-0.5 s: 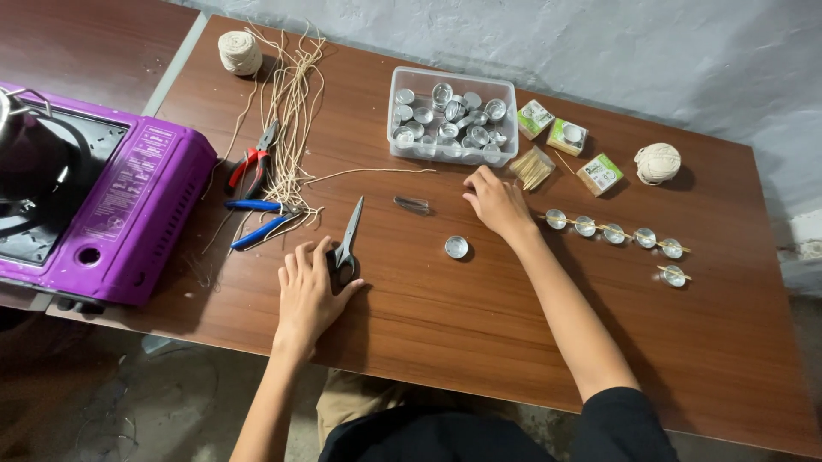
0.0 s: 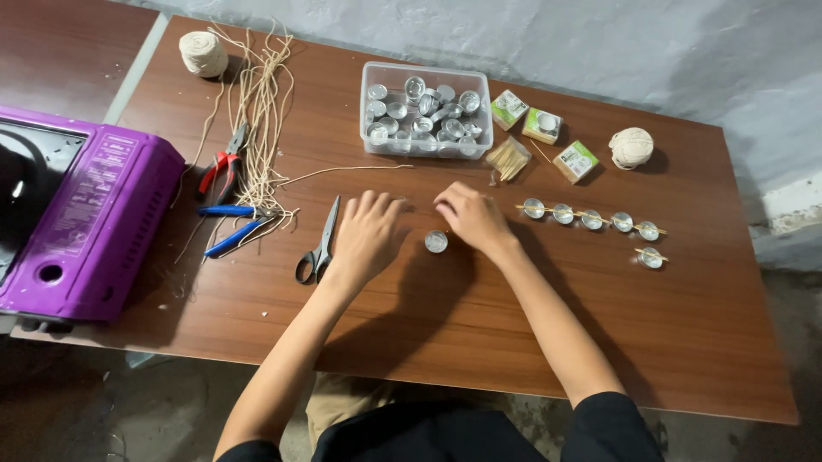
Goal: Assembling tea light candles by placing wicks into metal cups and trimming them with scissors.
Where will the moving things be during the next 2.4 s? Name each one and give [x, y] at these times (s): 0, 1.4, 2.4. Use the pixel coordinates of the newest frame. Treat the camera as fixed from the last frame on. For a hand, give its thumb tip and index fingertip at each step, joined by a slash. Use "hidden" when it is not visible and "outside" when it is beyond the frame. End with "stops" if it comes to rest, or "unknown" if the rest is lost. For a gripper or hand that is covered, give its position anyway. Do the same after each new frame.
left hand: [407, 233]/[405, 208] [419, 210]/[417, 200] [419, 210]/[416, 201]
right hand: [443, 206]/[443, 203] [509, 182]/[507, 186] [501, 182]/[504, 183]

